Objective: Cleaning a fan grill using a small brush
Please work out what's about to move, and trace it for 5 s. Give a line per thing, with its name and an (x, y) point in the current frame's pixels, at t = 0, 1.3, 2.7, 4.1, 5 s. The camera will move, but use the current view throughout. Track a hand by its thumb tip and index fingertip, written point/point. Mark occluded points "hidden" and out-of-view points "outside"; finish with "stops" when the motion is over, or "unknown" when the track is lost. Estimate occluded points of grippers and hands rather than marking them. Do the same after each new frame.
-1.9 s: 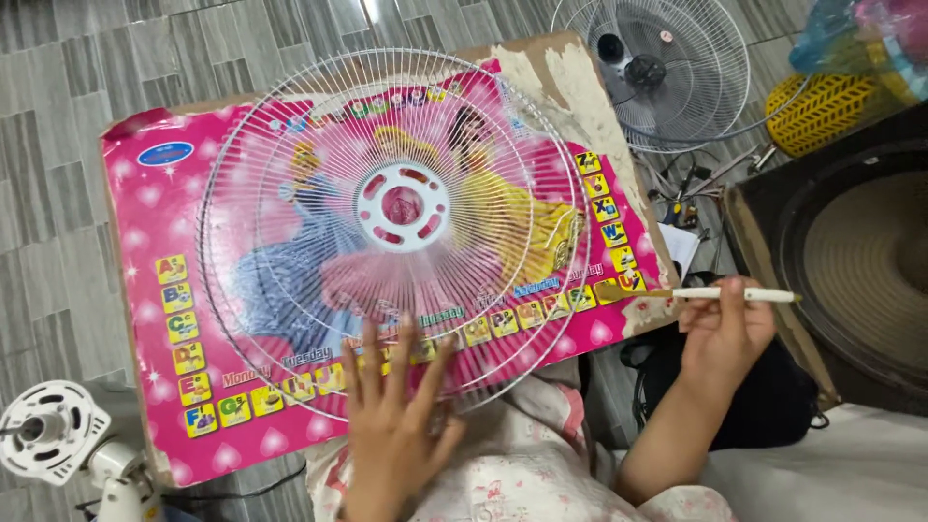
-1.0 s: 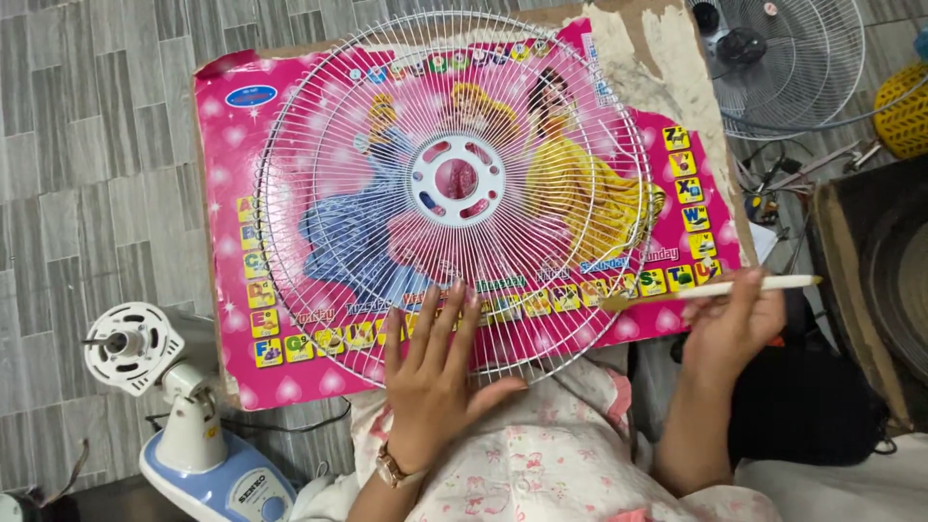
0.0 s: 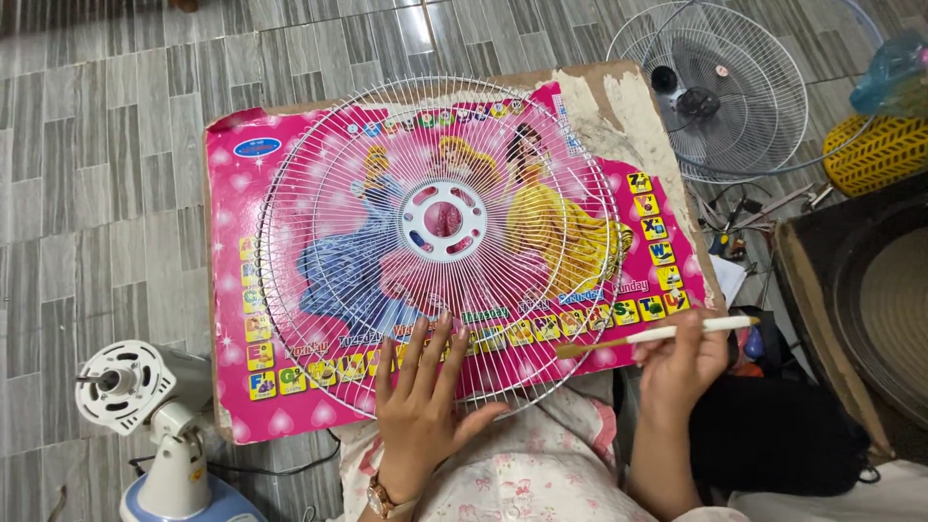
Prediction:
small white-handled brush: (655, 335) (596, 358) (660, 333) (599, 350) (593, 339)
left hand: (513, 404)/(461, 329) (515, 408)/(465, 329) (476, 380)/(468, 354) (466, 386)/(463, 364) (465, 384)/(463, 364)
right hand: (691, 315)/(678, 323) (619, 337)/(630, 333) (655, 326)/(670, 330) (596, 361)/(605, 376) (592, 347)/(609, 353)

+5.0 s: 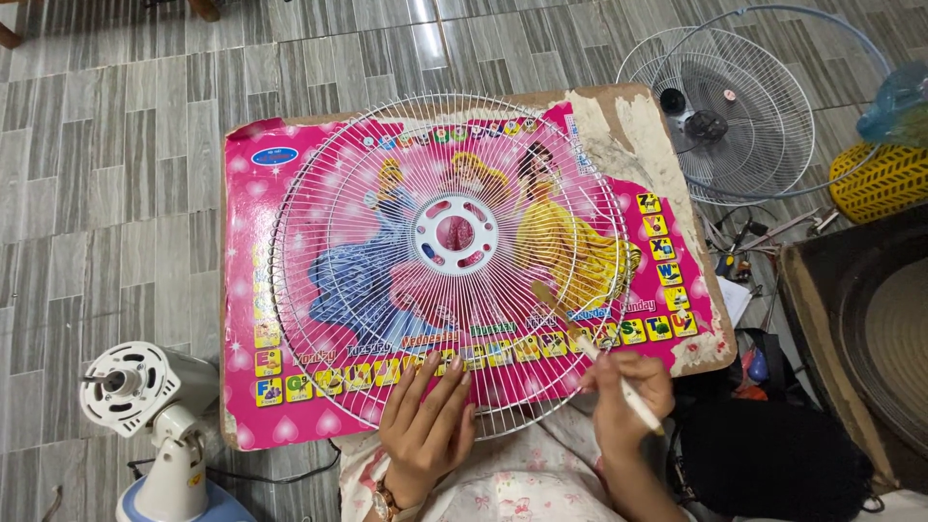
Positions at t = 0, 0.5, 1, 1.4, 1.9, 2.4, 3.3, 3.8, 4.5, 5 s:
small white-handled brush: (599, 358) (557, 372) (545, 377) (581, 354) (559, 358) (529, 384) (533, 407) (613, 361) (593, 350) (580, 355)
left hand: (470, 399)/(470, 379) (464, 401)/(464, 380) (452, 398)/(452, 380) (452, 397)/(452, 380) (444, 413)/(442, 390) (440, 428)/(440, 392) (447, 411)/(453, 387) (452, 417)/(453, 394) (459, 433)/(462, 409) (462, 445)/(467, 420)
right hand: (598, 367)/(615, 373) (587, 380)/(579, 370) (566, 386)/(562, 372) (600, 370)/(599, 360) (580, 378)/(575, 363) (546, 402)/(547, 382) (551, 418)/(549, 395) (635, 357)/(629, 353) (612, 354)/(602, 348) (601, 360)/(592, 355)

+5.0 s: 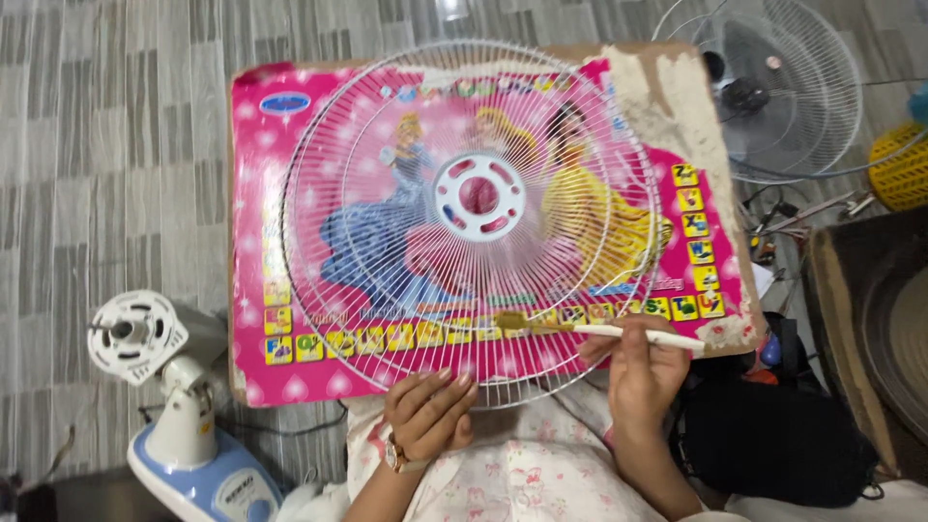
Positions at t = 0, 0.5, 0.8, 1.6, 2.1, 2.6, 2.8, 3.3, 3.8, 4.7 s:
white wire fan grill with open hub: (474, 212) (480, 211) (478, 206) (472, 208) (472, 206) (477, 206) (476, 207) (479, 203) (496, 215) (500, 216)
small white-handled brush: (599, 331) (575, 368) (585, 363) (595, 365) (608, 360) (768, 322) (756, 346) (658, 296) (799, 371) (695, 318)
left hand: (471, 413)/(477, 388) (469, 420)/(475, 396) (469, 401)/(466, 389) (456, 399)/(457, 391) (457, 400)/(460, 389) (458, 400)/(460, 388) (461, 403)/(461, 384) (476, 378)/(454, 334) (509, 391)/(493, 341) (505, 374)/(503, 340)
right hand: (621, 338)/(611, 332) (599, 349)/(593, 345) (609, 360)/(605, 350) (617, 365)/(614, 353) (627, 357)/(628, 347) (794, 320)/(781, 320) (789, 320)/(753, 334) (636, 291)/(633, 276) (877, 370)/(828, 362) (719, 316)/(743, 323)

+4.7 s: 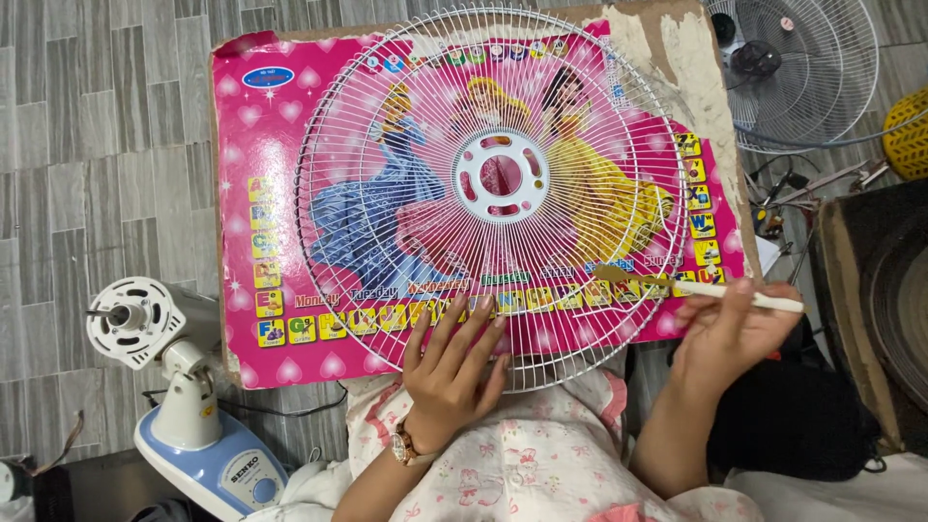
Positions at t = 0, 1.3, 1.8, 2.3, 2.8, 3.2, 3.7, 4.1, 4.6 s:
white wire fan grill with open hub: (496, 188) (495, 190) (491, 183) (490, 183) (490, 183) (493, 182) (465, 181) (462, 169) (458, 175)
small white-handled brush: (699, 289) (675, 297) (642, 330) (713, 303) (691, 316) (667, 301) (693, 284) (623, 317) (681, 293)
left hand: (505, 349)/(502, 316) (493, 361)/(496, 338) (533, 375)/(507, 333) (527, 371)/(504, 322) (526, 366)/(501, 322) (527, 367)/(504, 328) (459, 363)/(448, 334) (436, 359)/(432, 313) (530, 367)/(497, 299)
right hand: (724, 286)/(749, 292) (699, 289)/(731, 290) (673, 316)/(705, 311) (741, 292)/(758, 294) (715, 310)/(739, 314) (716, 286)/(737, 286) (726, 276)/(745, 274) (668, 296)/(680, 294) (701, 295)/(708, 287)

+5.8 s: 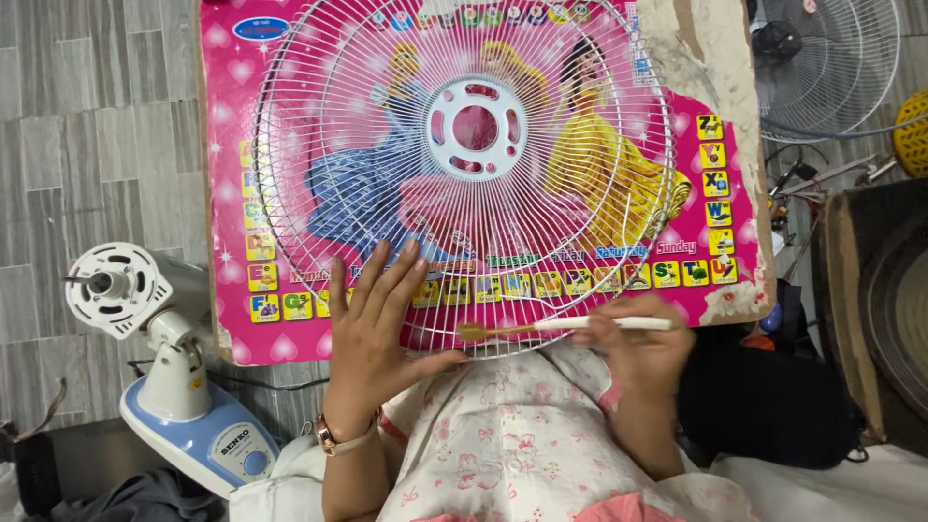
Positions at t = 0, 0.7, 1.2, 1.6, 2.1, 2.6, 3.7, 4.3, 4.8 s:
white wire fan grill with open hub: (470, 148) (465, 145) (467, 142) (467, 144) (467, 144) (469, 143) (493, 152) (494, 143) (497, 145)
small white-handled brush: (568, 323) (668, 288) (666, 284) (703, 255) (734, 225) (749, 212) (637, 318) (594, 319) (591, 318)
left hand: (477, 356)/(428, 260) (472, 356)/(422, 262) (470, 355)/(423, 261) (470, 354)/(423, 261) (469, 354)/(423, 263) (471, 355)/(426, 261) (407, 345)/(411, 264) (537, 354)/(482, 261) (536, 344)/(483, 262)
right hand: (600, 323)/(619, 314) (701, 277)/(712, 275) (712, 275)/(723, 268) (740, 250)/(750, 246) (767, 221)/(776, 219) (796, 206)/(812, 208) (676, 361)/(667, 320) (650, 306)/(638, 306) (638, 305)/(623, 304)

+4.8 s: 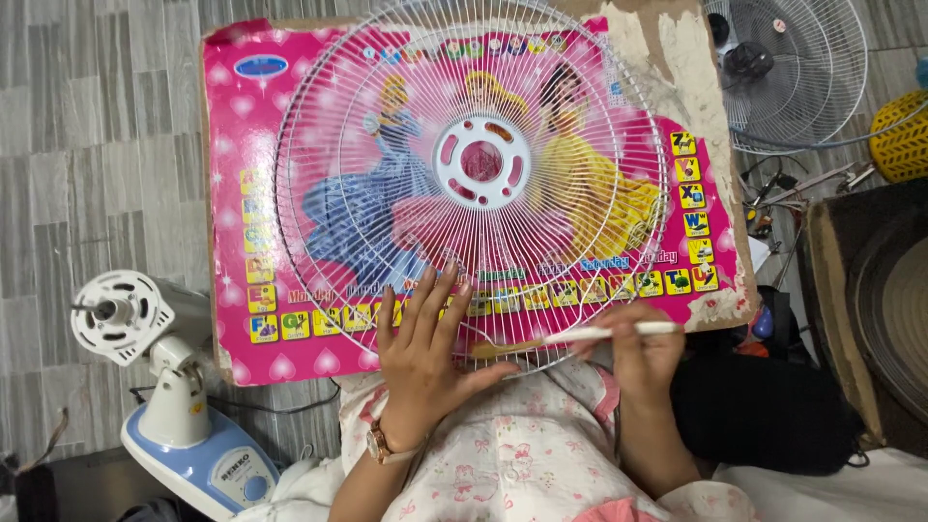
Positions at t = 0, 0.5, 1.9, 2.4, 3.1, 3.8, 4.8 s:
small white-handled brush: (577, 335) (563, 338) (579, 340) (590, 323) (639, 297) (634, 293) (661, 272)
right hand: (621, 321)/(608, 321) (601, 325)/(590, 320) (627, 328)/(614, 325) (653, 302)/(637, 306) (677, 272)/(670, 270) (662, 276)/(687, 271) (704, 248)/(731, 236)

